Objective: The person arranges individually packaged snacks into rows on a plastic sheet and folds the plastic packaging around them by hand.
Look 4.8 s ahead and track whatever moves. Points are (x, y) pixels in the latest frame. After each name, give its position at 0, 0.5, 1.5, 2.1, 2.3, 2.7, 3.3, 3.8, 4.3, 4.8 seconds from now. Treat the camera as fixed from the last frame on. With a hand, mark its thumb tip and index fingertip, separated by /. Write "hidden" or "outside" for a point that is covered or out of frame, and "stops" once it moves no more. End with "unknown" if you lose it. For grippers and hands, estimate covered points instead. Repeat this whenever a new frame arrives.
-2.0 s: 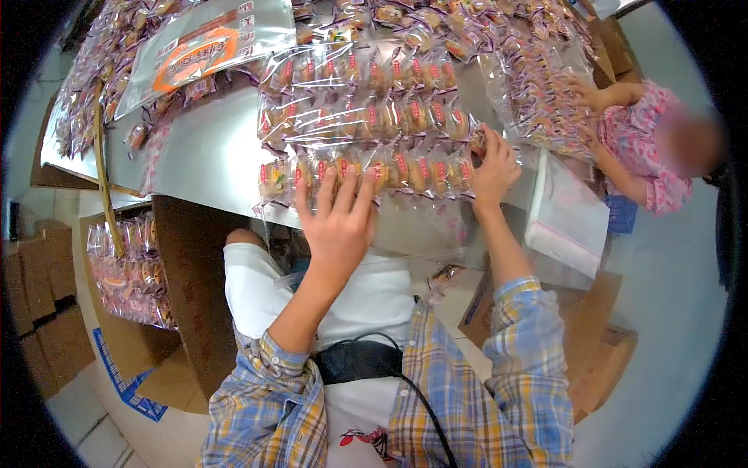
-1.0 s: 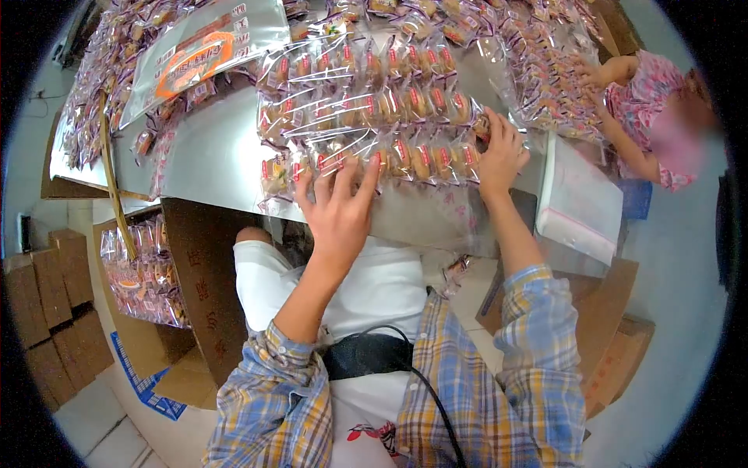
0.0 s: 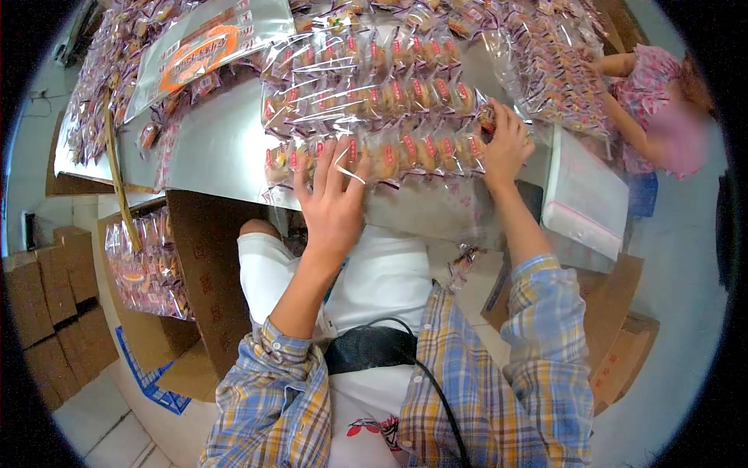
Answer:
small cake in purple-edged wrapper: (487, 121) (489, 120) (488, 121) (488, 121) (487, 122) (489, 122) (522, 171) (425, 236) (532, 161) (519, 141)
small cake in purple-edged wrapper: hidden hidden hidden hidden hidden hidden (532, 146) (434, 207) (523, 146) (510, 124)
left hand: (349, 183)/(365, 159) (369, 185)/(382, 150) (352, 203)/(349, 172) (368, 198)/(367, 172) (374, 193)/(365, 168) (376, 185)/(374, 147) (376, 182)/(373, 139) (377, 180)/(371, 141) (372, 175)/(371, 140) (372, 176)/(369, 142)
right hand: (477, 126)/(493, 100) (477, 126)/(493, 100) (477, 127)/(493, 101) (477, 127)/(493, 102) (476, 126)/(492, 101) (478, 126)/(493, 100) (548, 156)/(519, 137) (429, 226)/(444, 189) (524, 168)/(544, 145) (530, 141)/(548, 123)

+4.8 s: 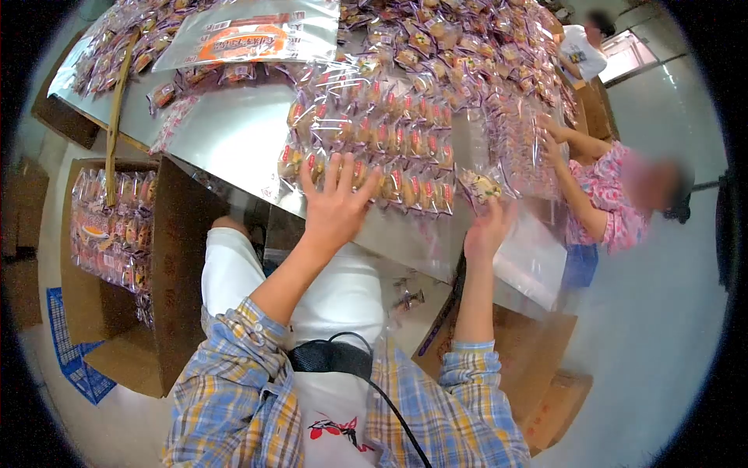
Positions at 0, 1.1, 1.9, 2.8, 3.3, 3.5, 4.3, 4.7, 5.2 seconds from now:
small cake in purple-edged wrapper: (484, 197) (406, 249) (385, 206) (380, 181) hidden hidden hidden hidden hidden
small cake in purple-edged wrapper: (478, 184) (468, 186) (468, 186) (468, 186) (468, 186) (468, 186) (465, 184) (469, 193) (449, 228)
left hand: (366, 199)/(375, 170) (363, 203)/(375, 173) (354, 201)/(364, 179) (359, 195)/(357, 170) (350, 190)/(358, 166) (355, 185)/(362, 159) (358, 193)/(374, 168) (375, 203)/(383, 167) (367, 199)/(378, 165)
right hand: (493, 197)/(509, 187) (398, 260)/(417, 244) (378, 221)/(392, 202) (377, 206)/(382, 177) (370, 190)/(377, 163) (372, 189)/(379, 163) (458, 192)/(478, 169) (458, 198)/(480, 182) (436, 227)/(460, 205)

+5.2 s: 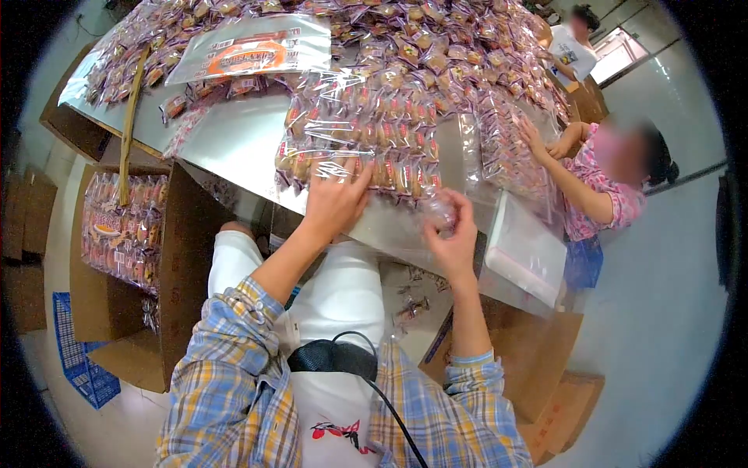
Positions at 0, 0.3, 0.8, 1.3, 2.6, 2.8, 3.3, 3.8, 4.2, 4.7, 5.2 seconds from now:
small cake in purple-edged wrapper: (437, 212) (388, 210) (388, 210) (400, 216) (374, 187) (373, 187) (354, 184) (356, 177) (352, 174) (358, 173) (359, 174)
left hand: (362, 195)/(370, 162) (363, 194)/(370, 161) (358, 189)/(377, 157) (362, 191)/(363, 156) (345, 181)/(349, 160) (348, 179)/(349, 160) (338, 184)/(342, 160) (344, 176)/(343, 150) (332, 177)/(339, 152) (346, 189)/(351, 150) (355, 186)/(347, 158)
right hand: (425, 213)/(446, 191) (380, 220)/(397, 194) (392, 221)/(405, 195) (388, 226)/(408, 207) (361, 189)/(376, 169) (362, 189)/(380, 171) (348, 196)/(354, 166) (350, 184)/(362, 158) (352, 186)/(355, 153) (358, 189)/(368, 149) (360, 184)/(367, 171)

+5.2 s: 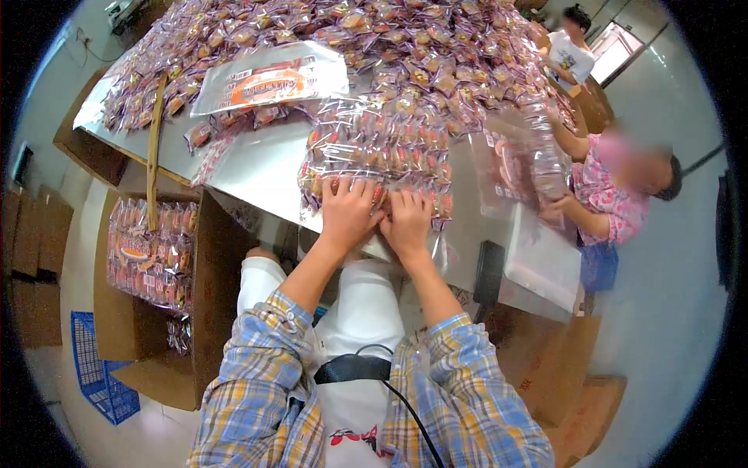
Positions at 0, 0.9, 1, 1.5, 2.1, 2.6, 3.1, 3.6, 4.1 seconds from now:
left hand: (380, 211)/(371, 185) (377, 211)/(387, 188) (378, 211)/(385, 190) (377, 214)/(378, 186) (362, 202)/(370, 178) (358, 195)/(367, 179) (362, 202)/(373, 178) (364, 193)/(368, 178) (359, 193)/(364, 179)
right hand: (384, 209)/(390, 196) (388, 209)/(395, 187) (389, 209)/(395, 187) (392, 211)/(397, 187) (372, 212)/(387, 190) (378, 206)/(390, 195) (373, 204)/(385, 187) (375, 200)/(383, 182) (367, 198)/(374, 182)

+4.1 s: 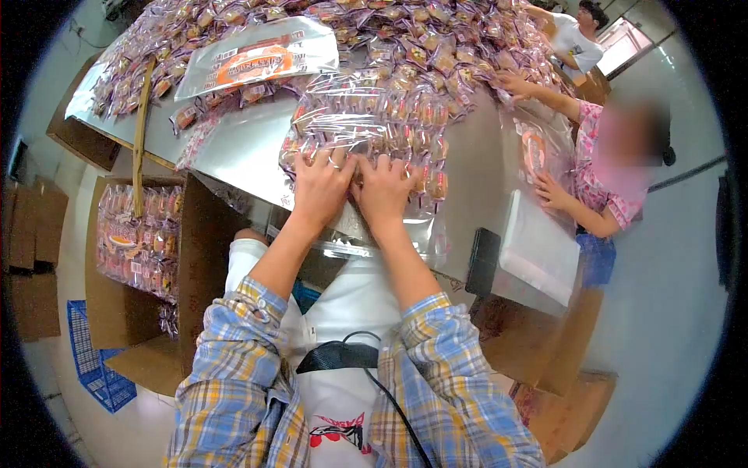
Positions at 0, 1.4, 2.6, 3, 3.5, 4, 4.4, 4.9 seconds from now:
clear plastic bag with rows of snacks: (366, 143) (379, 137) (389, 133) (389, 132) (381, 134) (383, 133) (376, 134) (375, 134)
left hand: (346, 174)/(352, 160) (361, 182)/(373, 162) (383, 187)/(394, 160) (381, 187)/(383, 153) (378, 180)/(387, 156) (376, 185)/(380, 153) (391, 185)/(406, 161) (389, 184)/(402, 168)
right hand: (356, 180)/(364, 163) (378, 195)/(391, 170) (406, 204)/(416, 172) (406, 184)/(404, 164) (403, 186)/(403, 174) (438, 208)/(449, 185) (433, 204)/(443, 186) (434, 204)/(439, 190)

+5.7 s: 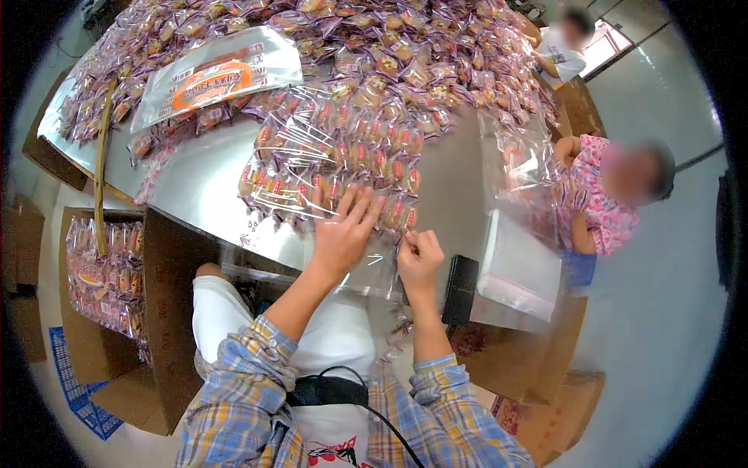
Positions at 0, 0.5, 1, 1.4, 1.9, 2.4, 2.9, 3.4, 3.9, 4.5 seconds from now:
clear plastic bag with rows of snacks: (337, 161) (331, 160) (331, 163) (329, 162) (328, 158) (326, 161) (327, 162) (329, 159) (333, 161) (350, 170)
left hand: (364, 224)/(381, 200) (365, 221)/(370, 194) (329, 214)/(341, 186) (307, 219)/(322, 194) (287, 209)/(304, 181) (296, 202)/(303, 186) (287, 202)/(294, 178) (289, 200)/(295, 178) (274, 243)/(268, 222) (280, 231)/(255, 198)
right hand: (406, 237)/(409, 241) (365, 252)/(378, 220) (353, 230)/(364, 193) (334, 224)/(350, 184) (318, 215)/(340, 178) (325, 212)/(343, 183) (315, 208)/(323, 181) (307, 211)/(318, 185) (316, 215)/(328, 187) (300, 237)/(304, 211)

